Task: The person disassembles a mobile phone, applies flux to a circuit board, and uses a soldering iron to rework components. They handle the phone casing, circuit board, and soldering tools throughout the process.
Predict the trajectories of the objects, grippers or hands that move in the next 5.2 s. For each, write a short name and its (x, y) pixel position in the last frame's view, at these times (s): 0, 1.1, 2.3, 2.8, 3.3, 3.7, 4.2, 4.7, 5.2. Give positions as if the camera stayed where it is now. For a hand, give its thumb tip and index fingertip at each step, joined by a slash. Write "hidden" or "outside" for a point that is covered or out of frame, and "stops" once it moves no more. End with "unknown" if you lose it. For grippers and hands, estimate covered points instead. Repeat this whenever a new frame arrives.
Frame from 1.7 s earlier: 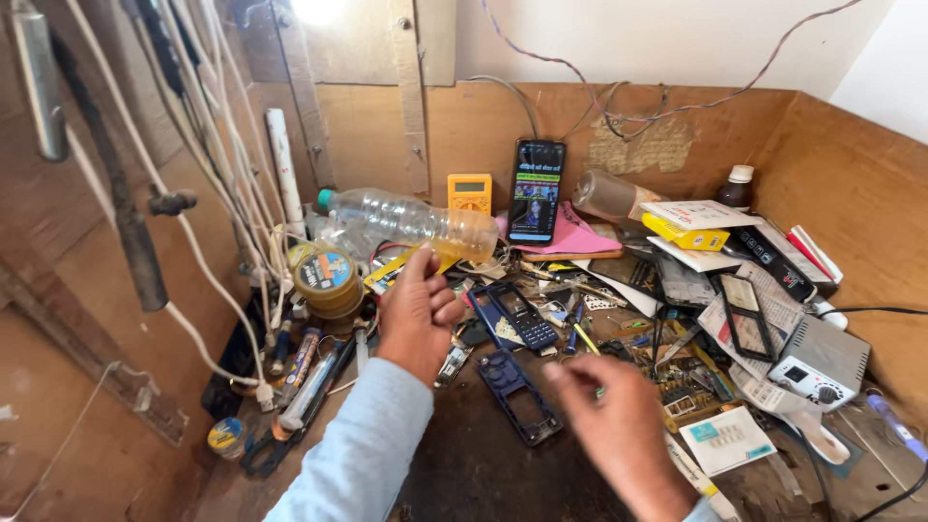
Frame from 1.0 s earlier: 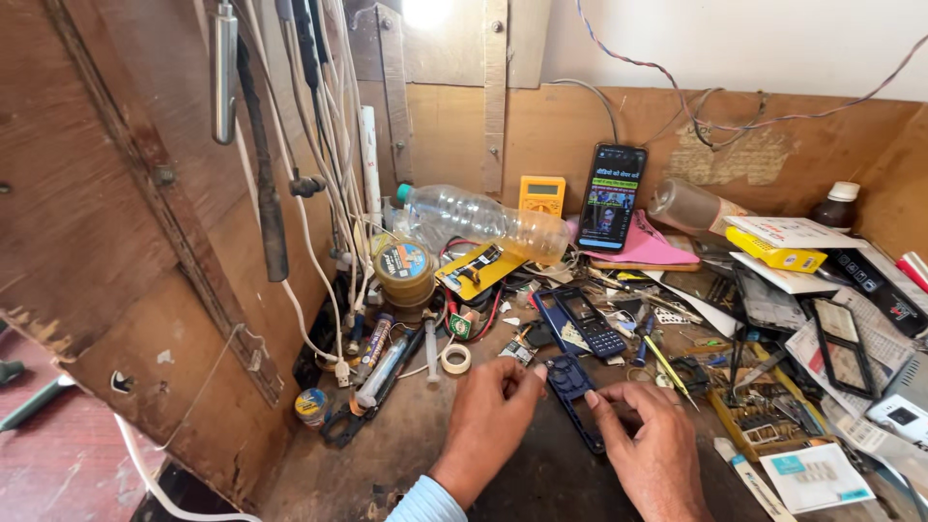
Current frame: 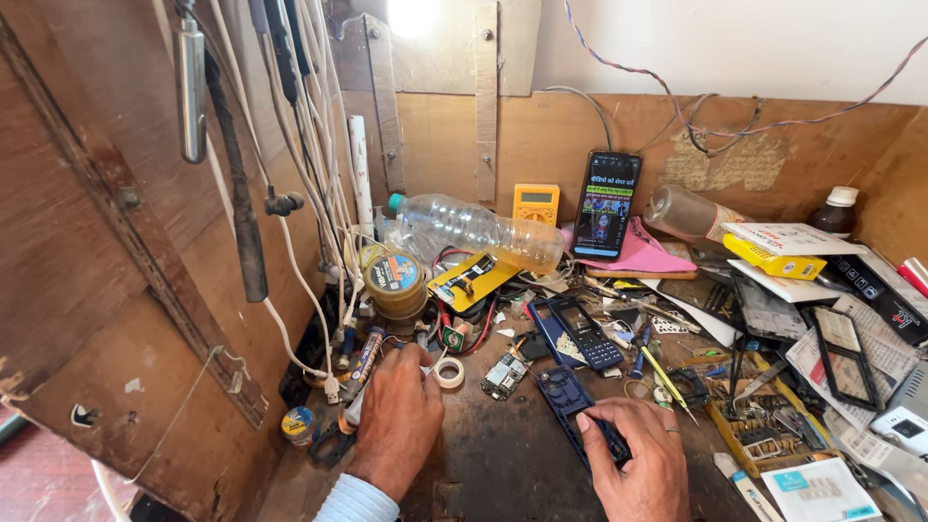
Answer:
blue-handled soldering iron: (344, 348) hidden hidden (419, 384) (540, 408) (562, 427) (577, 436) (578, 417) (630, 398)
left hand: (430, 375)/(423, 361) (377, 350)/(371, 347) (385, 353)/(372, 342) (432, 413)/(425, 393) (528, 455)/(525, 449) (531, 447)/(523, 423) (519, 405)/(514, 383) (583, 420)/(587, 417) (634, 413)/(641, 426)
right hand: (586, 423)/(596, 414) (599, 424)/(607, 418) (587, 419)/(596, 410) (580, 409)/(588, 408) (551, 383)/(541, 391) (561, 399)/(542, 390) (579, 407)/(558, 402) (602, 430)/(589, 419) (783, 502)/(813, 501)

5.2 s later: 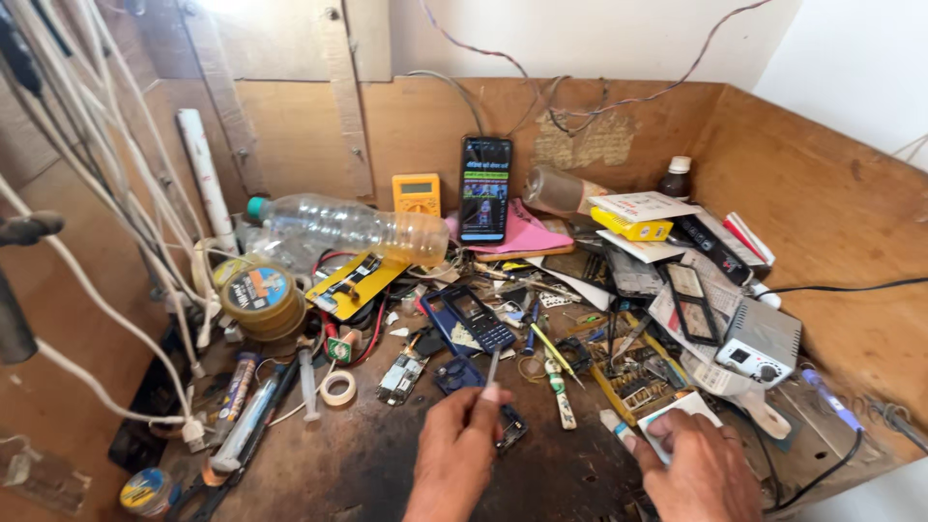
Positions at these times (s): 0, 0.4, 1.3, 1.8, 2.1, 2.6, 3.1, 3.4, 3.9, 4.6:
blue-handled soldering iron: (492, 374) (532, 347) (518, 330) (516, 334) (512, 323) (484, 336) (497, 327) (494, 322) (506, 331) (500, 328)
white and yellow utility knife with blue end: (624, 432) (631, 425) (543, 309) (547, 314) (529, 309) (499, 320) (518, 316) (523, 302) (541, 299) (529, 296)
left hand: (494, 389)/(506, 400) (534, 357)/(545, 377) (516, 330)/(528, 361) (505, 330)/(521, 355) (502, 318)/(518, 345) (478, 336)/(494, 365) (491, 335)/(506, 363) (491, 331)/(499, 355) (512, 335)/(503, 341) (511, 327)/(501, 321)
right hand: (636, 443)/(659, 435) (639, 442)/(669, 433) (547, 311)/(546, 294) (544, 315)/(545, 300) (527, 307)/(525, 291) (506, 318)/(505, 303) (522, 316)/(518, 298) (530, 312)/(523, 291) (544, 307)/(542, 291) (538, 298)/(535, 283)

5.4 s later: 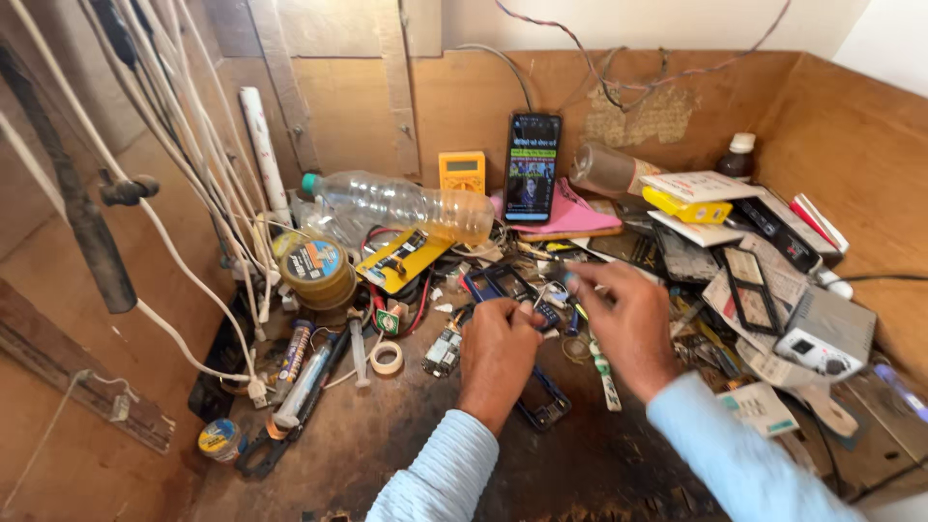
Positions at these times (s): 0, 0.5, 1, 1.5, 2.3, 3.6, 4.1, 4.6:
blue-handled soldering iron: (535, 304) (538, 316) (524, 314) (519, 327) (484, 333) (479, 350) (523, 342) (508, 339)
white and yellow utility knife with blue end: (574, 281) (564, 292) (561, 291) (557, 299) (505, 315) (491, 350) (550, 311) (536, 315)
left hand: (527, 306)/(533, 325) (527, 316)/(538, 338) (521, 313)/(526, 326) (526, 323)/(519, 335) (485, 331)/(480, 340) (476, 349)/(488, 357) (516, 348)/(521, 352) (508, 348)/(506, 346)
right hand: (571, 289)/(567, 268) (566, 298)/(564, 278) (564, 299)/(561, 283) (556, 302)/(557, 286) (512, 315)/(511, 295) (498, 339)/(493, 321) (551, 316)/(550, 300) (542, 316)/(544, 298)

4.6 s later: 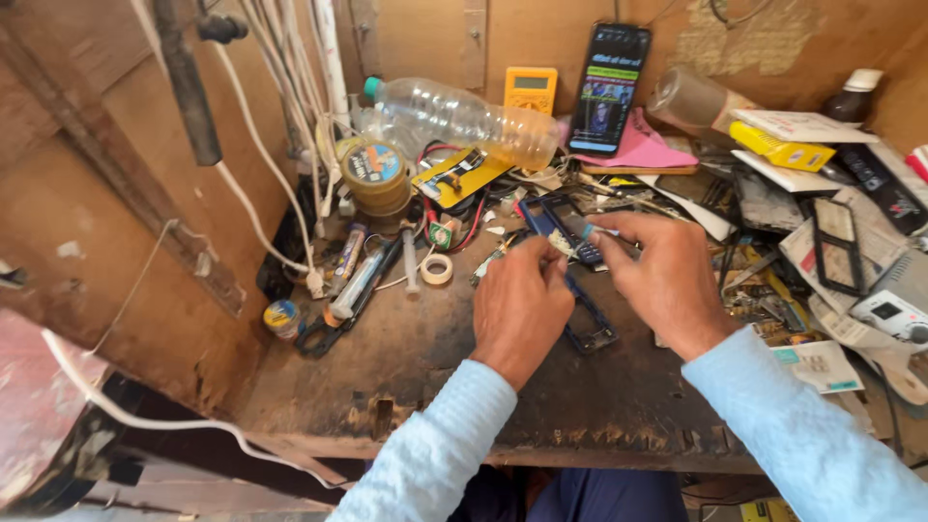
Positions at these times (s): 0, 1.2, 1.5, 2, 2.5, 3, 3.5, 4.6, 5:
blue-handled soldering iron: (560, 257) (516, 231) (516, 225) (571, 194) (494, 232) (484, 263) (443, 251) (465, 203) (428, 226)
white and yellow utility knife with blue end: (594, 233) (683, 232) (697, 253) stops
small round flux tin: (284, 323) (284, 323) (284, 323) (284, 323) (291, 324) (298, 326) (307, 327) (411, 278) (411, 276)
blue and yellow tin lid: (280, 313) (280, 313) (280, 313) (280, 313) (286, 314) (293, 314) (301, 315) (411, 272) (411, 269)
left hand: (559, 266)/(556, 264) (520, 217)/(528, 229) (490, 199)/(498, 201) (389, 278)/(384, 255) (320, 355)/(281, 273) (299, 347)/(293, 318) (312, 339)/(277, 300) (417, 292)/(407, 261) (415, 296)/(407, 259)
right hand: (600, 237)/(604, 219) (675, 222)/(690, 202) (537, 258)/(540, 217) (568, 202)/(568, 183) (482, 245)/(478, 224) (471, 273)/(472, 254) (430, 259)/(433, 240) (446, 216)/(455, 208) (407, 238)/(422, 229)

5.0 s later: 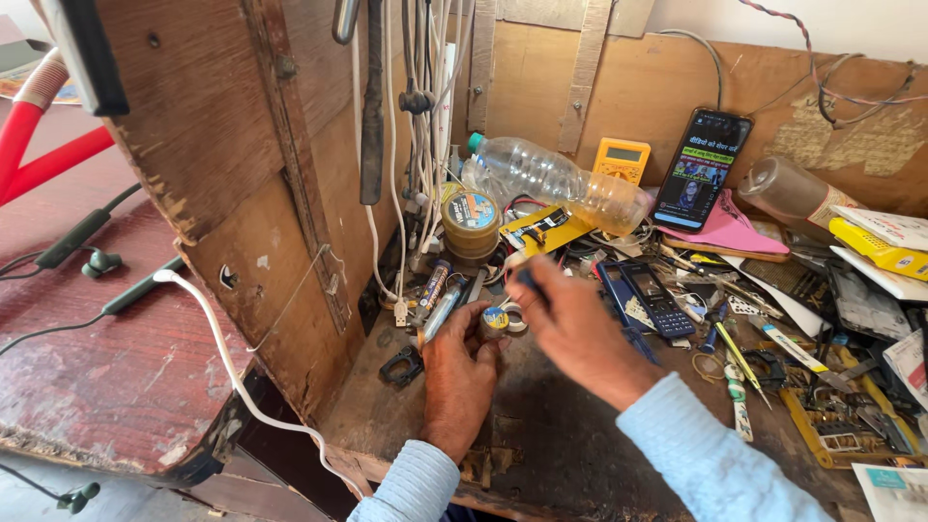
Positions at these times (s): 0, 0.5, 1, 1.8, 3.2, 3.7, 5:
blue-handled soldering iron: (526, 280) (506, 309) (498, 319) (523, 268) (499, 308) (499, 319) (500, 322)
small round flux tin: (493, 323) (493, 323) (485, 335) (479, 324) (474, 327) (473, 339) (477, 340)
small roll of white tape: (515, 318) hidden hidden (509, 284) (460, 210) stops
left hand: (496, 344)/(494, 307) (492, 346)/(479, 303) (487, 352)/(477, 310) (480, 338)/(463, 300) (481, 340)/(468, 299) (477, 351)/(468, 306) (479, 356)/(467, 309)
right hand: (506, 290)/(518, 281) (488, 335)/(512, 316) (496, 342)/(498, 313) (512, 302)/(526, 278) (476, 332)/(507, 319) (485, 349)/(485, 307) (491, 351)/(494, 317)

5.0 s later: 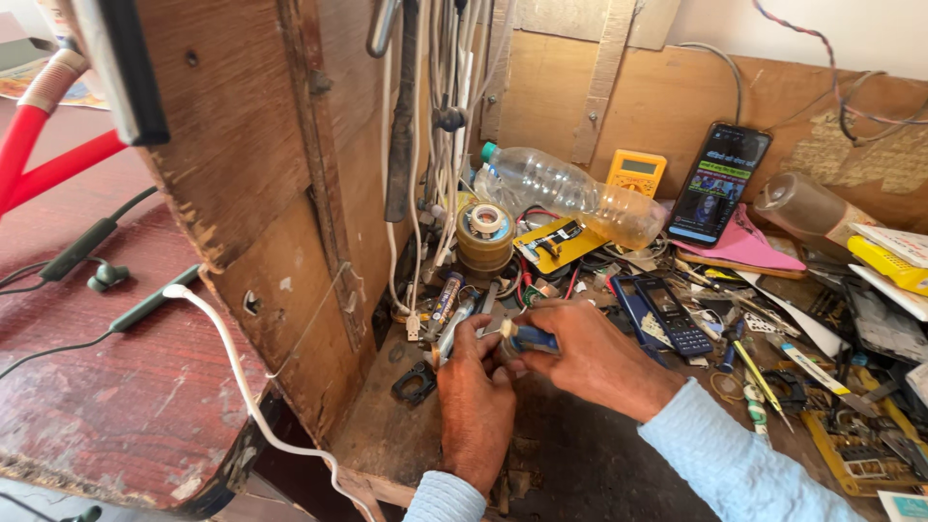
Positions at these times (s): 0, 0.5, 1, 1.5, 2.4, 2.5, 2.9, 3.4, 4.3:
blue-handled soldering iron: (528, 335) (532, 324) (552, 282) (596, 290) (556, 335) (558, 334) (581, 325) (567, 334) (586, 323)
right hand: (519, 364)/(521, 329) (514, 352)/(527, 330) (533, 296)/(541, 286) (581, 310)/(580, 290) (542, 352)/(543, 328) (545, 351)/(546, 328) (566, 343)/(563, 324) (555, 351)/(551, 333) (574, 339)/(568, 322)

